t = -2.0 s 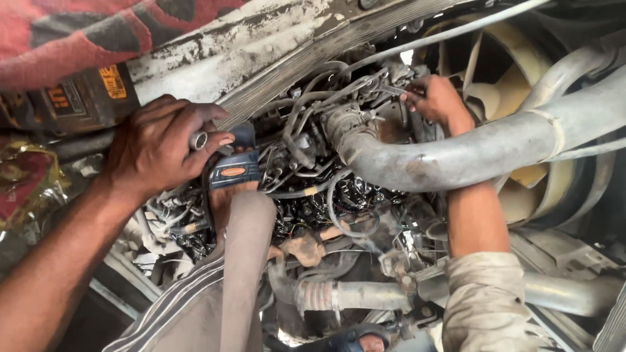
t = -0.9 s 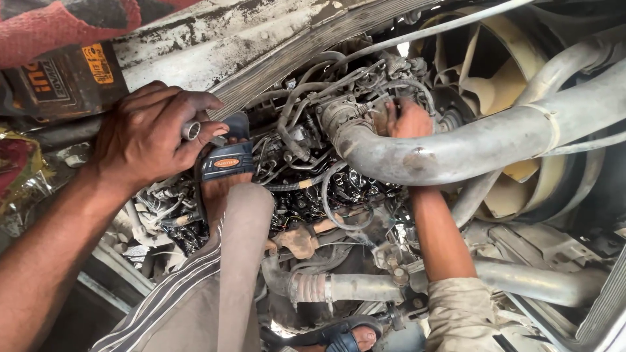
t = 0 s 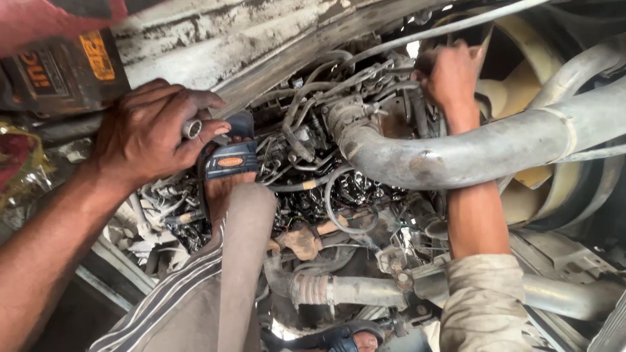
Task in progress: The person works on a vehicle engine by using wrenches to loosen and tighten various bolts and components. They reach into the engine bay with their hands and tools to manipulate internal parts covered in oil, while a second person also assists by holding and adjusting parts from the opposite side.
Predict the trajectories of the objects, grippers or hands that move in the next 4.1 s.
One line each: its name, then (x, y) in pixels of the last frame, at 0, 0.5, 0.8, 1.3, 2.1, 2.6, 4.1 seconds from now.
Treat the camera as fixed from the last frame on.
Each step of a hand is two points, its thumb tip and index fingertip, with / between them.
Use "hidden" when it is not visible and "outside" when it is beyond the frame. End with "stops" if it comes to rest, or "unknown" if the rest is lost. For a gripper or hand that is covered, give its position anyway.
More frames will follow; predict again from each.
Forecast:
silver combination wrench: (409, 73) (390, 105) (379, 106) (380, 93) (400, 81) (394, 98) (388, 100)
right hand: (415, 72)/(421, 64) (394, 114)/(397, 119) (382, 113)/(384, 115) (381, 104)/(382, 103) (404, 82)/(413, 82) (397, 104)/(394, 108) (391, 102)/(389, 96)

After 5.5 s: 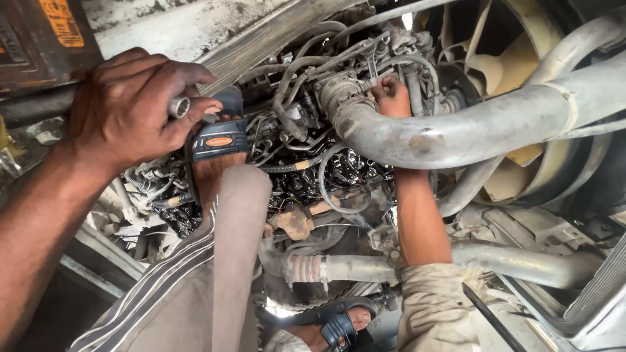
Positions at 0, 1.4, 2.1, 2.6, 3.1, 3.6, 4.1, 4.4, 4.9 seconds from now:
silver combination wrench: (374, 73) (406, 57) (375, 72) (391, 67) (410, 37) (420, 37) (381, 73) (400, 74) (411, 58)
right hand: (375, 85)/(376, 87) (412, 68)/(416, 61) (373, 86)/(375, 84) (391, 75)/(386, 68) (420, 42)/(422, 40) (437, 28)/(438, 36) (393, 88)/(392, 85) (414, 69)/(411, 72) (442, 55)/(437, 60)

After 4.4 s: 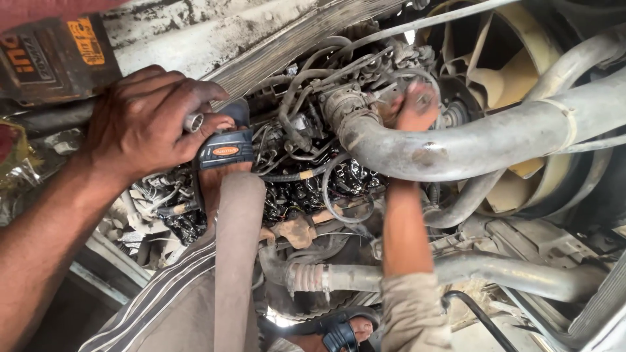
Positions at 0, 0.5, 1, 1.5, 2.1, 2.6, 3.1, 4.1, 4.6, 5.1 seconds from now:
silver combination wrench: (398, 86) (409, 71) (382, 92) (391, 77) (404, 55) (391, 88) (404, 48) (387, 86) (391, 87) (397, 57)
right hand: (412, 82)/(409, 85) (439, 69)/(434, 74) (395, 101)/(393, 104) (406, 75)/(399, 82) (430, 36)/(430, 39) (406, 99)/(405, 99) (426, 38)/(423, 44) (403, 101)/(399, 100) (409, 95)/(406, 94) (415, 49)/(414, 51)

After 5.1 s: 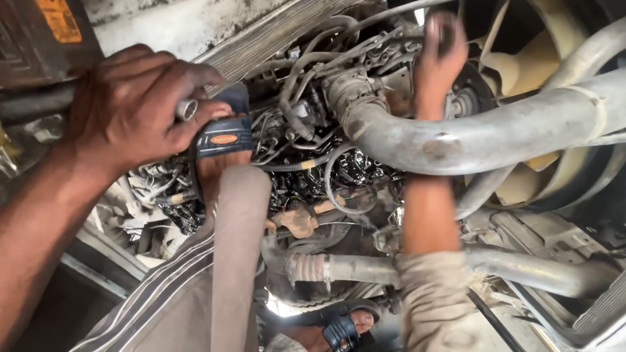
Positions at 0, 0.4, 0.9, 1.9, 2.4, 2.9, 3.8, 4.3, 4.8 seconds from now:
silver combination wrench: (411, 38) (416, 32) (409, 68) (428, 41) (403, 70) (423, 35) (414, 56) (412, 59) (393, 72)
right hand: (432, 30)/(431, 32) (444, 11)/(444, 16) (436, 80)/(424, 80) (464, 22)/(455, 31) (429, 82)/(419, 82) (452, 20)/(447, 23) (447, 43)/(439, 45) (441, 61)/(435, 61) (405, 86)/(408, 86)

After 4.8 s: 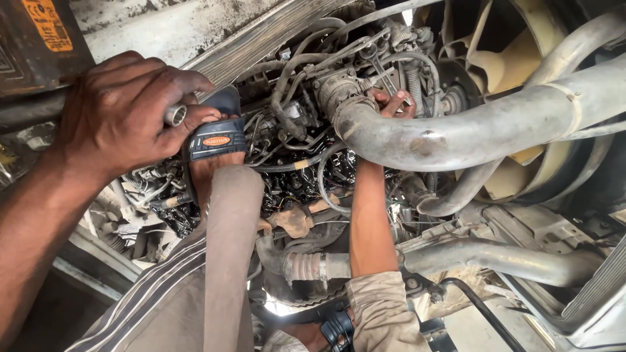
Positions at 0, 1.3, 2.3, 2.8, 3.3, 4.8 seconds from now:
silver combination wrench: (384, 76) (398, 78) (400, 74) (424, 34) (398, 77) (380, 82)
right hand: (397, 89)/(400, 89) (419, 87)/(411, 87) (426, 84)/(415, 85) (468, 7)/(457, 25) (425, 95)/(410, 98) (399, 96)/(386, 97)

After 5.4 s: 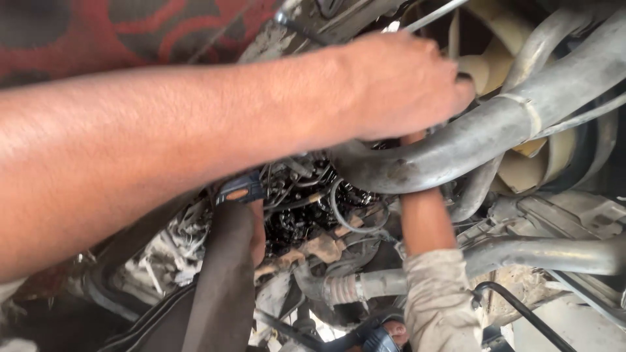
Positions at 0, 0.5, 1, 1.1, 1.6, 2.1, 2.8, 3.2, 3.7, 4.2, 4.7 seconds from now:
socket wrench with dark handle: (306, 33) (329, 45) (322, 43) (323, 41) (325, 38) (322, 43) (313, 37) (312, 43) (317, 47) (313, 45) (318, 51)
left hand: (415, 118)/(426, 97) (431, 124)/(438, 114) (420, 132)/(435, 118) (416, 129)/(433, 115) (421, 127)/(434, 114) (414, 132)/(438, 114) (408, 128)/(429, 114) (397, 136)/(420, 119) (408, 133)/(428, 120) (399, 139)/(423, 123) (404, 137)/(425, 125)
right hand: (411, 79)/(410, 77) (395, 123)/(391, 121) (389, 102)/(387, 96) (393, 98)/(392, 92) (393, 107)/(392, 98) (404, 60)/(416, 44) (387, 101)/(388, 92) (399, 54)/(412, 39) (414, 84)/(413, 71) (392, 71)/(399, 62) (403, 60)/(404, 57)

